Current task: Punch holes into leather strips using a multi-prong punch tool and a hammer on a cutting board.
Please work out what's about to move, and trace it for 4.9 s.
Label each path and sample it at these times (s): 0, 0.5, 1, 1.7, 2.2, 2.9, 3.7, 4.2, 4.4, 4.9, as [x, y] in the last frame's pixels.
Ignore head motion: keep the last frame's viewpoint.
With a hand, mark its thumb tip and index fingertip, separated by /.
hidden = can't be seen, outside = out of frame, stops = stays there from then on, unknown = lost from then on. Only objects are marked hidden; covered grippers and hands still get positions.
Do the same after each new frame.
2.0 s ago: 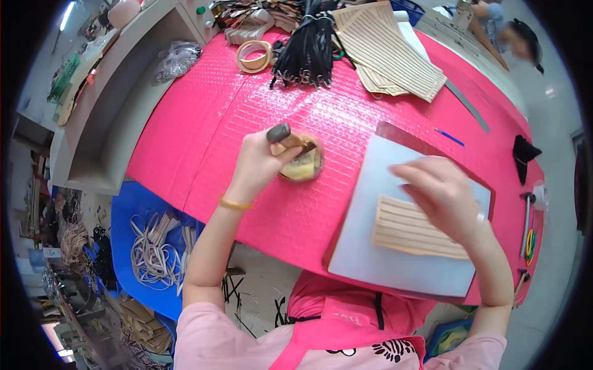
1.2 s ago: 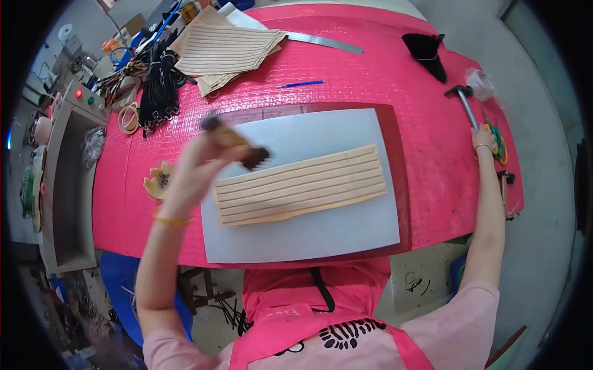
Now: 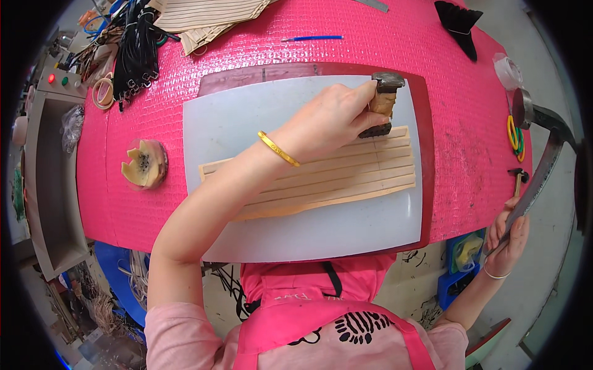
multi-prong punch with tan wrapped handle: [383, 104] [390, 110] [396, 113] [379, 74] [387, 111] [395, 125] [395, 125] [392, 126] [395, 133] [401, 142]
large hammer with gray handle: [547, 162] [525, 149] [488, 164] [445, 179] [448, 179] [448, 184] [447, 189] [449, 186] [455, 189] [516, 215]
left hand: [381, 120]/[368, 107] [385, 127]/[376, 112] [387, 129]/[379, 113] [386, 102]/[375, 93] [385, 130]/[370, 123] [386, 139]/[375, 130] [391, 145]/[377, 136] [387, 145]/[374, 136] [386, 148]/[373, 139] [388, 156]/[378, 146]
right hand: [522, 216]/[511, 203] [512, 217]/[519, 175] unknown

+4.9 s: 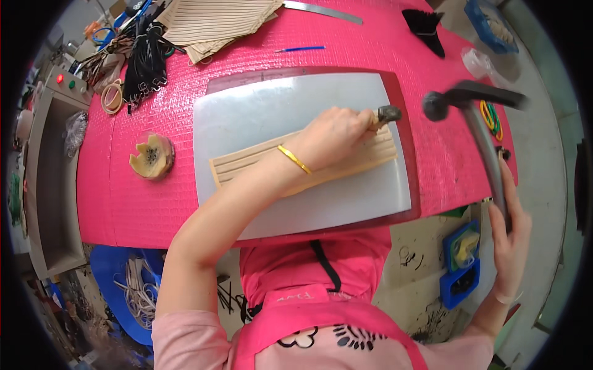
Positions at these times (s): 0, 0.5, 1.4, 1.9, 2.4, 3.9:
multi-prong punch with tan wrapped handle: [378, 119] [351, 81] [377, 125] [383, 131] [363, 119] [388, 136]
large hammer with gray handle: [486, 148] [430, 163] [439, 158] [489, 164] [432, 170] [495, 171]
left hand: [369, 132]/[360, 126] [365, 108]/[358, 104] [373, 140]/[361, 133] [376, 142]/[369, 135] [368, 131]/[357, 128] [380, 156]/[369, 147]
right hand: [488, 203]/[494, 168] [439, 204]/[443, 173] [456, 200]/[459, 170] [487, 220]/[497, 181] [442, 211]/[445, 180] [489, 217]/[496, 183]

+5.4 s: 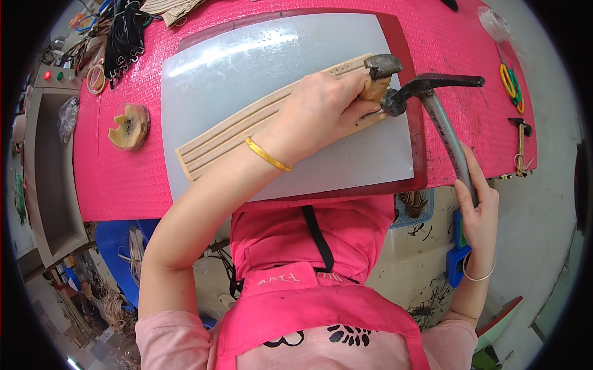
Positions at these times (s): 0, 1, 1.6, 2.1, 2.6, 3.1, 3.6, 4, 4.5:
multi-prong punch with tan wrapped handle: [375, 89] [270, 20] [154, 226] [150, 202] [148, 189] [149, 195] [142, 186] [136, 183] [170, 57]
large hammer with gray handle: [448, 134] [442, 134] [474, 114] stops
narrow beige sheet of leather strips: [276, 120] [276, 120] [279, 130] outside outside stops
wide beige sheet of leather strips: [169, 5] [169, 5] [169, 5] [169, 5] [169, 5] [169, 5] outside outside [282, 110]
yellow wax cup: [129, 128] [129, 128] [129, 128] [129, 128] [115, 132] [101, 119] stops
left hand: [371, 106]/[354, 97] [290, 45]/[294, 37] [165, 228]/[164, 224] [154, 205]/[156, 203] [153, 191]/[154, 189] [154, 194]/[152, 189] [145, 186]/[149, 185] [138, 183]/[141, 181] [175, 75]/[178, 67]
right hand: [462, 185]/[468, 151] [460, 183]/[466, 151] [307, 114]/[302, 90] outside [136, 138]/[108, 108] [134, 33]/[122, 16] outside outside [353, 156]/[340, 128]

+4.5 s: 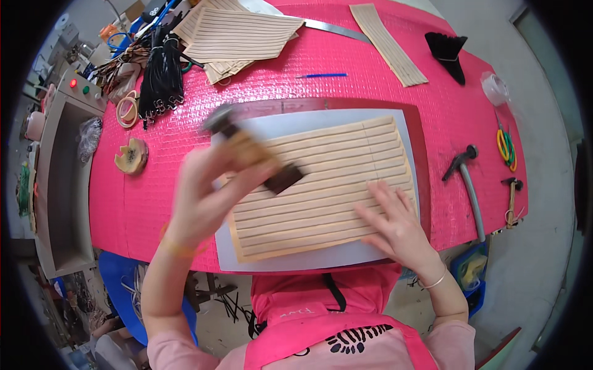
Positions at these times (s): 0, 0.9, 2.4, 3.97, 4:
multi-prong punch with tan wrapped handle: [252, 152] [371, 101] [369, 105] [356, 88] [363, 97]
large hammer with gray handle: [471, 191] [484, 183] [431, 150] [429, 158] [429, 159]
left hand: [259, 173]/[258, 163] [370, 116]/[358, 108] [369, 121]/[363, 117] stops
right hand: [376, 234]/[368, 214] [488, 217]/[491, 207] [443, 192]/[444, 162] [442, 202]/[445, 174] [443, 203]/[445, 174]

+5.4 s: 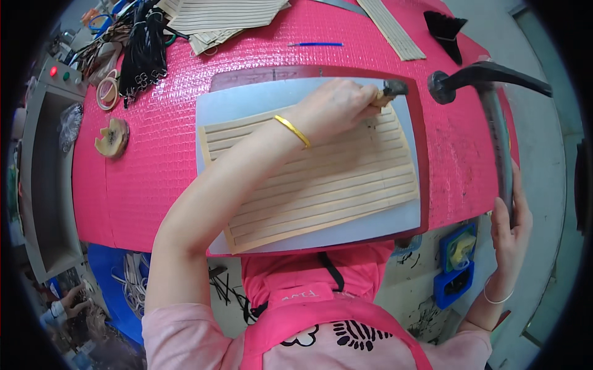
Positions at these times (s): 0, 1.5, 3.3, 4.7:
multi-prong punch with tan wrapped handle: [383, 98] [385, 105] [380, 121] [362, 121]
large hammer with gray handle: [500, 143] hidden hidden [449, 174]
left hand: [375, 111]/[366, 101] [378, 122]/[369, 112] [371, 134]/[361, 127] [365, 133]/[357, 130]

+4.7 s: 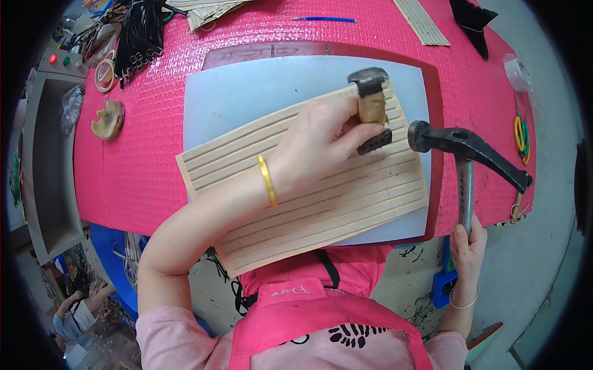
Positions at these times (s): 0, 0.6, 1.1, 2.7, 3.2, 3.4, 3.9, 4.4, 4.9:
multi-prong punch with tan wrapped handle: [372, 109] [384, 111] [393, 118] [394, 131] [393, 144] [360, 107] [386, 135] [397, 146] [398, 153]
large hammer with gray handle: [465, 180] [473, 188] hidden hidden [448, 180] [445, 176] [451, 175] [448, 178] [445, 182]
left hand: [374, 124]/[365, 119] [382, 131]/[364, 121] [385, 138]/[372, 125] [386, 151]/[374, 138] [387, 156]/[379, 144] [379, 141]/[364, 133] [384, 157]/[368, 147] [389, 165]/[378, 151] [389, 165]/[375, 153]
right hand: [455, 223]/[455, 227] [463, 233]/[460, 236] unknown

